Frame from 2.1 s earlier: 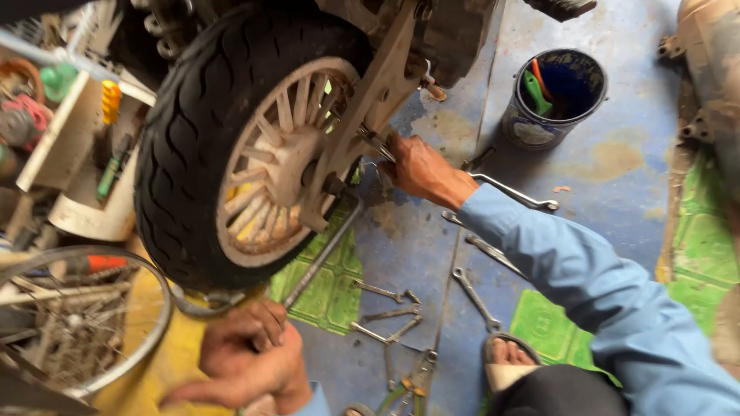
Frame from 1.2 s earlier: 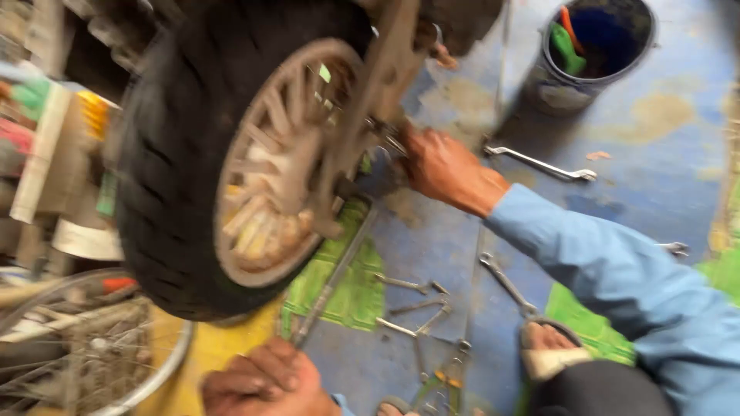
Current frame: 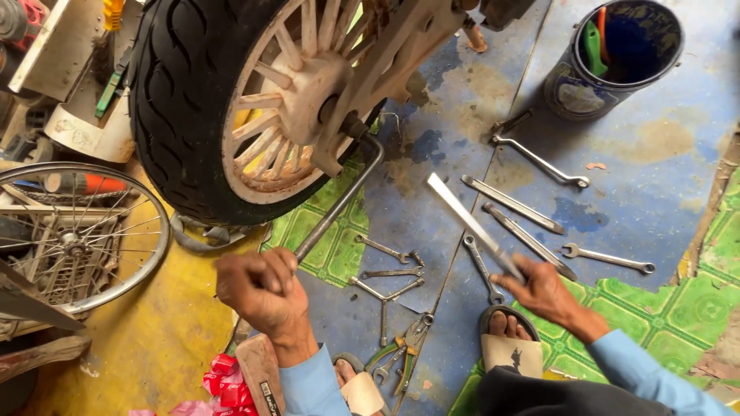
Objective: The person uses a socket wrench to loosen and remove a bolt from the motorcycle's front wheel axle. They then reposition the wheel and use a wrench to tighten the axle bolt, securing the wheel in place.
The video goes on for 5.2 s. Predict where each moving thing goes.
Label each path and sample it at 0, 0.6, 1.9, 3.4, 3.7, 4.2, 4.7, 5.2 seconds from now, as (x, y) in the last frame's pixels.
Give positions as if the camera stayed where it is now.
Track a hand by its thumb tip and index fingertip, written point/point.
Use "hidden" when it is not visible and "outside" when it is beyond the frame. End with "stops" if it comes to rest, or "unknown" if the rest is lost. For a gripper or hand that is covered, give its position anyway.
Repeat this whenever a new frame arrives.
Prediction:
L-shaped socket wrench: (338, 208) (353, 189) (353, 189) (353, 189) (353, 189) (353, 189) (353, 189) (357, 197)
chrome steel pipe: (474, 226) (611, 243) (344, 297) (323, 271) (323, 292) (304, 323) (315, 343) (315, 343)
white motorcycle wheel with black tire: (277, 98) (277, 98) (277, 98) (278, 86) (272, 101) (275, 85) (273, 99) (268, 113)
left hand: (224, 262)/(259, 272) (364, 227)/(332, 193) (318, 220)/(297, 199) (223, 132)/(141, 103) (225, 127)/(138, 100) (226, 128)/(125, 96) (228, 131)/(140, 99) (230, 131)/(137, 93)
right hand: (492, 280)/(504, 278) (596, 294)/(615, 306) (374, 325)/(382, 312) (388, 307)/(402, 303) (357, 315)/(371, 308) (342, 343)/(345, 329) (393, 109)/(377, 118) (363, 107)/(366, 119)

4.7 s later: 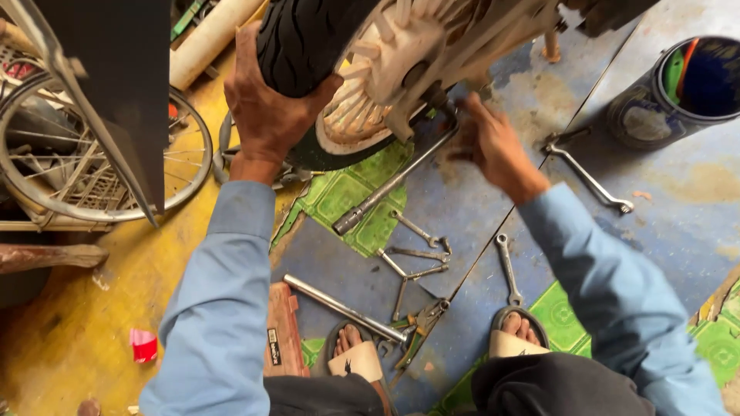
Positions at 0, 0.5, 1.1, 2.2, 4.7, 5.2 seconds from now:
L-shaped socket wrench: (399, 177) (400, 182) (419, 233) (325, 253) (324, 244) (324, 244)
white motorcycle wheel with black tire: (364, 64) (353, 76) (355, 69) (356, 80) (366, 53) (349, 75)
left hand: (338, 77)/(275, 27) (338, 79)/(271, 20) (343, 73)/(274, 19) (334, 152)/(295, 118) (376, 48)/outside (336, 149)/(273, 108)
right hand: (477, 97)/(454, 105) (446, 90)/(446, 103) (462, 151)/(454, 159) (339, 219)/(349, 214) unknown

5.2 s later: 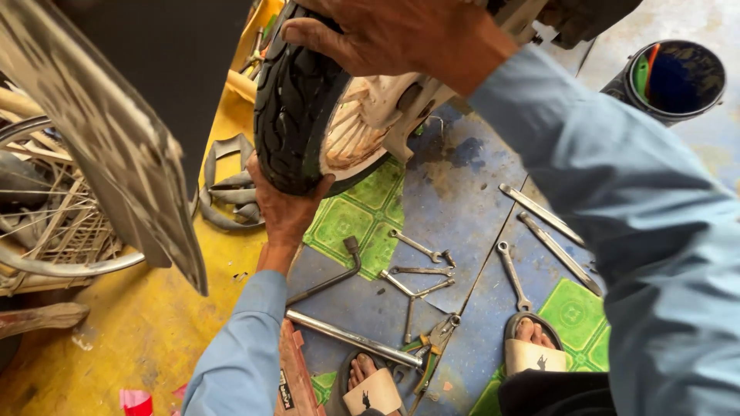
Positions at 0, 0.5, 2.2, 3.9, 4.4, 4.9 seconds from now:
white motorcycle wheel with black tire: (341, 104) (379, 76) hidden hidden hidden (360, 124)
left hand: (336, 179)/(267, 144) (380, 49)/outside unknown
right hand: (302, 28)/(315, 14) (481, 47)/(488, 43) (392, 242)/(396, 241) (417, 238)/(415, 241) (424, 254)/(427, 251) (416, 251)/(420, 244)

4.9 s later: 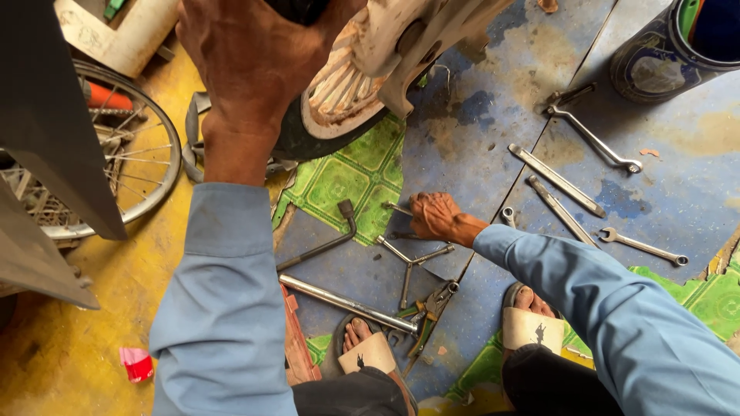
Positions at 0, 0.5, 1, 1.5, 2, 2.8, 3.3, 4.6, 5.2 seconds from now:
white motorcycle wheel with black tire: (347, 69) (350, 50) (353, 42) stops
small combination wrench: (401, 210) (393, 126) (373, 99) (369, 107) (372, 98) (363, 107) (371, 97) (365, 104) (371, 94)
left hand: (346, 10)/outside (360, 7)/outside (364, 4)/outside (360, 7)/outside (360, 6)/outside (357, 3)/outside (355, 3)/outside (340, 12)/outside (343, 11)/outside
right hand: (414, 215)/(419, 208) (407, 151)/(411, 154) (399, 121)/(400, 104) (413, 94)/(395, 93) (410, 113)/(412, 104) (379, 117)/(392, 121) (398, 115)/(398, 110) (385, 109)/(393, 107) (387, 112)/(395, 91)

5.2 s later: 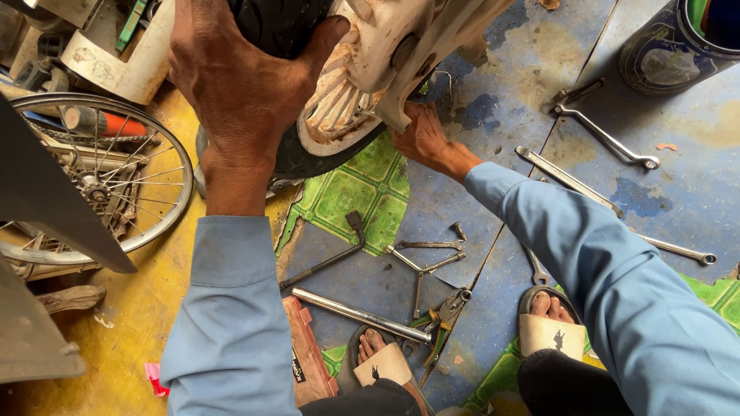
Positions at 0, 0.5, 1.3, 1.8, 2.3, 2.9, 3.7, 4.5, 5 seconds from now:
white motorcycle wheel with black tire: (346, 69) (345, 70) (346, 70) (346, 84) (344, 79) (335, 65) (330, 55) stops
small combination wrench: (370, 112) (368, 115) (364, 120) (366, 223) (367, 308) stops
small black valve cap: (387, 266) (387, 266) (387, 266) (387, 266) (383, 259) (372, 167) hidden hidden hidden
left hand: (335, 38)/outside (335, 34)/outside (332, 33)/outside (335, 31)/outside (332, 34)/outside (344, 25)/outside stops
right hand: (390, 122)/(397, 101) (398, 135)/(407, 87) (399, 112)/(400, 112) (398, 170)/(402, 179) (392, 260)/(382, 259) (378, 174)/(377, 163) (383, 93)/(371, 93) (374, 111)/(378, 108) (372, 109)/(376, 108)

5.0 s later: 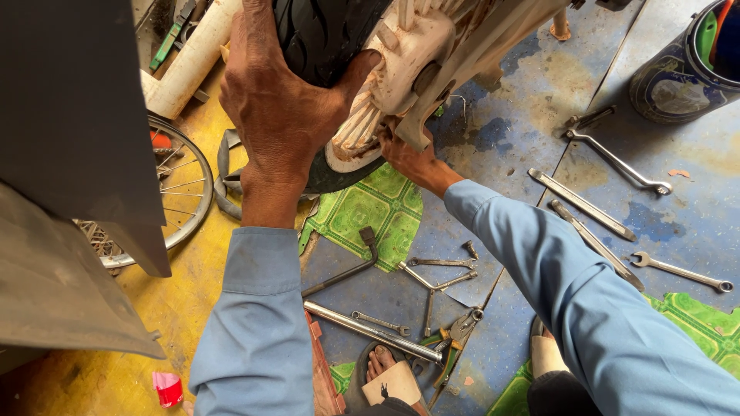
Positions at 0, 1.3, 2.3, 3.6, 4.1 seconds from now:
white motorcycle wheel with black tire: (368, 83) (372, 84) (374, 83) (390, 43) (390, 41)
left hand: (384, 58)/outside (382, 58)/outside (384, 58)/outside (347, 166)/(279, 136) (349, 188)/(303, 153)
right hand: (390, 130)/(394, 130) (385, 158)/(383, 130) (381, 152)/(386, 124) (362, 186)/(335, 166) (393, 232)/(363, 217)

